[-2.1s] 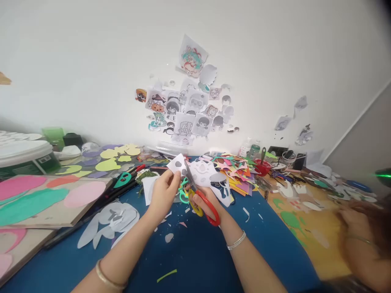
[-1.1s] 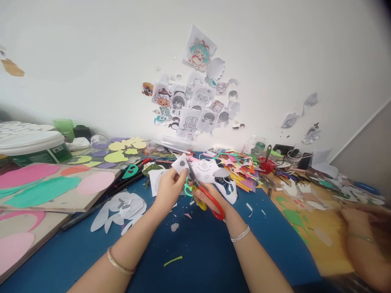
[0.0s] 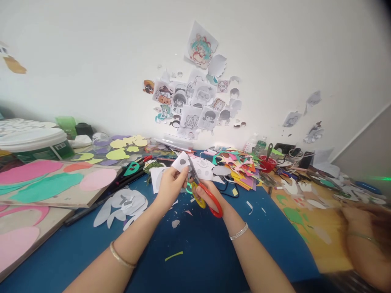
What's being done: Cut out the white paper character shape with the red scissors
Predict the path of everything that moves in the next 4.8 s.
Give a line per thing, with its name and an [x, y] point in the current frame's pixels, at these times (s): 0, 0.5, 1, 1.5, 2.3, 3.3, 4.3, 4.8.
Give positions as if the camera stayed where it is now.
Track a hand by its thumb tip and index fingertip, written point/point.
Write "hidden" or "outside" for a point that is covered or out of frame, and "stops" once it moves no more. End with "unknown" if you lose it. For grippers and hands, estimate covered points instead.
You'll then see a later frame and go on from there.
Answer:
left hand: [190, 167]/[186, 176] [189, 169]/[185, 182] [187, 169]/[179, 181] [189, 171]/[184, 179] [186, 170]/[181, 181] [186, 166]/[181, 176] [190, 170]/[187, 176] [185, 168]/[183, 177]

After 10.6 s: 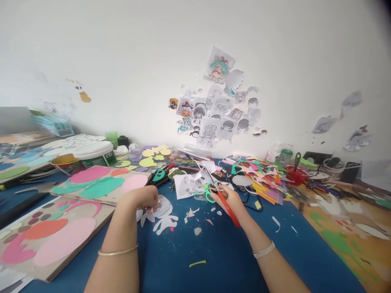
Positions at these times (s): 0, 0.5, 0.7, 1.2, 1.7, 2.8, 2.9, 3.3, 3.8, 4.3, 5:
red-handled scissors: [220, 195] [219, 194] [218, 194] [218, 195] [217, 207] [229, 190] [227, 190] [222, 190] [227, 190] [221, 190] [227, 193]
white printed paper character piece: hidden hidden hidden [201, 181] [196, 180] [214, 185] [217, 185] [213, 180] [215, 181] [211, 181] [204, 174]
left hand: [156, 209]/[152, 211] [156, 206]/[154, 208] [169, 192]/[165, 195] [197, 178]/[199, 175] [198, 174]/[197, 171] [213, 187]/[218, 174] [216, 193]/[218, 172] [214, 181]/[218, 178] [219, 186]/[224, 189] [212, 185]/[208, 187] [209, 179]/[205, 184]
right hand: [212, 194]/[214, 192] [212, 195]/[214, 194] [212, 196]/[214, 193] [212, 197]/[213, 192] [209, 213]/[207, 203] [218, 185]/[220, 178] unknown

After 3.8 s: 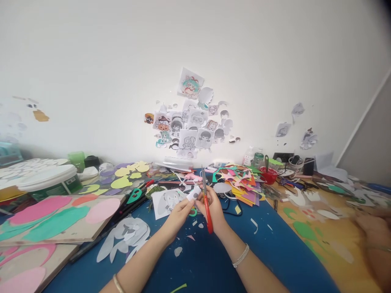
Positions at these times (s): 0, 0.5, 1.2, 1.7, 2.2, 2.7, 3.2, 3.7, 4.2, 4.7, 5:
red-handled scissors: [206, 202] [202, 203] [207, 205] [198, 213] stops
white printed paper character piece: [194, 195] [191, 195] [182, 189] [170, 183] [175, 188] stops
left hand: [197, 199]/[203, 201] [191, 199]/[187, 202] [186, 194]/[184, 199] [175, 187]/[175, 189] [182, 191]/[182, 198] [182, 191]/[180, 197] [180, 190]/[180, 189] [180, 190]/[177, 188] [178, 189]/[176, 186] [177, 188]/[176, 185] [180, 191]/[182, 190]
right hand: [195, 201]/[200, 188] [196, 207]/[196, 193] [195, 205]/[198, 190] [190, 216]/[192, 202] [190, 213]/[191, 202] [189, 215]/[190, 204] [190, 212]/[188, 207] [188, 215]/[189, 209] [187, 215]/[190, 210] [190, 213]/[188, 210] [191, 211]/[188, 208]

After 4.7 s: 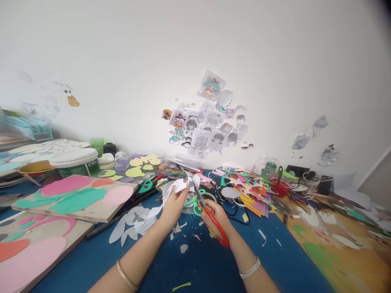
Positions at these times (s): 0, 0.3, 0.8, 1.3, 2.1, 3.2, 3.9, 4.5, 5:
white printed paper character piece: [184, 185] [185, 184] [186, 185] [186, 184] [186, 185] [188, 187] stops
left hand: [189, 185]/[187, 182] [192, 188]/[193, 188] [190, 188]/[190, 193] [194, 188]/[193, 191] [195, 189]/[190, 197] [194, 191]/[187, 202] [197, 190]/[194, 203] [198, 190]/[195, 202] [194, 188]/[190, 203]

